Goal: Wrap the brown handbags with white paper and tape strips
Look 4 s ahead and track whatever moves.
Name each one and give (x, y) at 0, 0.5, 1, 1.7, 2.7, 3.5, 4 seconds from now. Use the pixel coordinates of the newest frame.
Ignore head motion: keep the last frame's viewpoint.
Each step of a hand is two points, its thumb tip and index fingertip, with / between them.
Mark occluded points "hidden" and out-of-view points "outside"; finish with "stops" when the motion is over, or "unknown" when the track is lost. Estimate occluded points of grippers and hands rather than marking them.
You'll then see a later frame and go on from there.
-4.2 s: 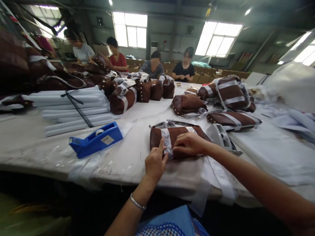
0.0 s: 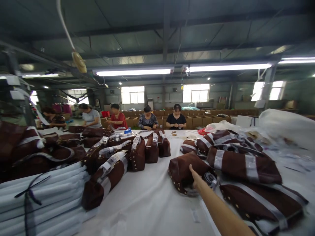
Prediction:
brown leather handbag: hidden hidden (171, 220) outside outside outside outside

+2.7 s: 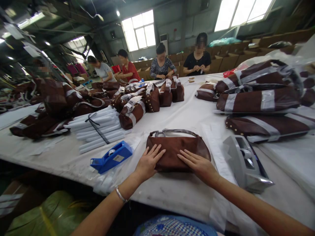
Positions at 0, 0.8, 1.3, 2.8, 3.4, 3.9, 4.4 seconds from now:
brown leather handbag: (176, 152) (173, 149) (175, 150) (174, 148) (172, 147) (172, 145) (178, 161)
left hand: (159, 168)/(166, 151) (158, 161)/(168, 156) (164, 162)/(168, 151) (151, 151)/(151, 141) (151, 150)/(151, 141) (149, 149)/(149, 141) unknown
right hand: (191, 162)/(179, 155) (181, 161)/(173, 145) (169, 156)/(164, 144) (160, 152)/(156, 140) (191, 147)/(196, 136) (193, 141)/(193, 136) (145, 167)/(143, 152)

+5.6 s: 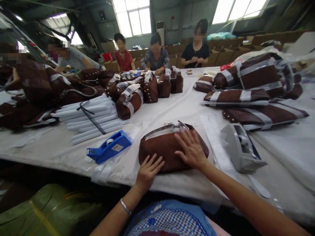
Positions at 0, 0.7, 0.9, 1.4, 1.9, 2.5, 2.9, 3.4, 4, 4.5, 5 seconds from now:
brown leather handbag: (172, 151) (174, 150) (174, 150) (173, 148) (175, 148) (172, 149) (170, 146) (170, 147) (165, 146) (168, 144) (168, 142)
left hand: (155, 169)/(165, 163) (167, 150)/(168, 140) (163, 148)/(166, 141) (155, 160)/(157, 153) (158, 160)/(159, 152) (150, 161)/(151, 159) (156, 163)/(164, 154) (154, 165)/(162, 160) (152, 164)/(160, 159) (162, 150)/(162, 140) (159, 148)/(159, 137)
right hand: (180, 148)/(180, 132) (176, 161)/(172, 146) (179, 164)/(170, 156) (176, 148)/(173, 148) (176, 155)/(176, 154) (177, 159)/(173, 153) (181, 155)/(174, 154) (189, 154)/(178, 152) (176, 149)/(171, 138) (171, 148)/(168, 136) (174, 153)/(170, 137)

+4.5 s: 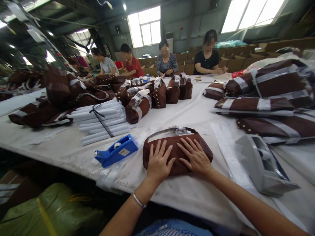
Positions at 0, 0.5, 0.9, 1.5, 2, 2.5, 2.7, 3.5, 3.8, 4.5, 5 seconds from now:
brown leather handbag: (177, 153) (176, 151) (177, 149) (173, 148) (171, 147) (178, 153) (177, 149) stops
white paper roll: hidden hidden hidden (102, 133) (143, 124) (209, 184) (191, 183) (183, 167) (182, 167) (182, 168) (184, 169)
left hand: (171, 160)/(171, 148) (167, 157)/(167, 145) (179, 157)/(179, 144) unknown
right hand: (180, 158)/(178, 144) (183, 164)/(179, 146) (182, 163)/(179, 146) (122, 129)/(120, 126) (163, 126)/(161, 124) (254, 182)/(247, 175) (234, 182)/(227, 173) (210, 170)/(213, 156) (193, 174)/(187, 163) (208, 172)/(207, 169) (203, 173)/(203, 168)

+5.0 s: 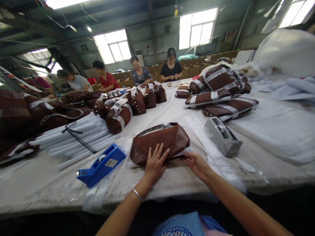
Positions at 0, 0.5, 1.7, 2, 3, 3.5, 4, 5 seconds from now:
brown leather handbag: (159, 144) (156, 144) (147, 131) (152, 135) (154, 135) (147, 131) (160, 148) (161, 150)
white paper roll: (170, 158) (167, 155) (156, 130) (163, 137) (164, 137) (165, 151) (165, 166) (173, 163)
white paper strip: hidden (212, 156) (179, 157) (183, 168) (179, 162) stops
left hand: (166, 161)/(169, 149) (154, 158)/(163, 147) (147, 143)/(146, 130) (152, 147)/(156, 133) (153, 147)/(157, 134) (133, 140)/(131, 136) (157, 162)/(154, 158) (166, 162)/(173, 152)
right hand: (184, 154)/(183, 151) (209, 155)/(206, 147) (170, 156)/(171, 143) (168, 142)/(166, 138) (187, 124)/(185, 123) (167, 158)/(157, 160) (183, 149)/(180, 149) (185, 150)/(188, 151)

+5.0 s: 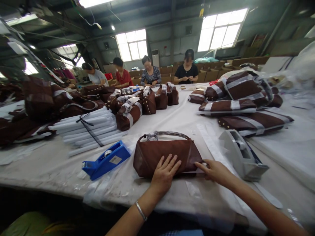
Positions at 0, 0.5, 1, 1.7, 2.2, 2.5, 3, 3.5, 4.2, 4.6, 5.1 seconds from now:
white paper roll: (180, 173) hidden hidden hidden hidden hidden hidden hidden (199, 171) stops
white paper strip: (193, 191) (175, 133) (177, 132) (179, 131) (182, 147) (183, 155) (184, 158) (184, 158) (184, 159) (186, 160) (185, 157)
left hand: (171, 171)/(181, 162) (178, 170)/(182, 162) (178, 169)/(182, 162) (176, 172)/(182, 162) (175, 171)/(181, 161) (173, 170)/(180, 158) (178, 172)/(186, 163) (180, 175)/(186, 167) (178, 175)/(187, 168) stops
right hand: (195, 162)/(198, 163) (169, 132)/(170, 130) unknown

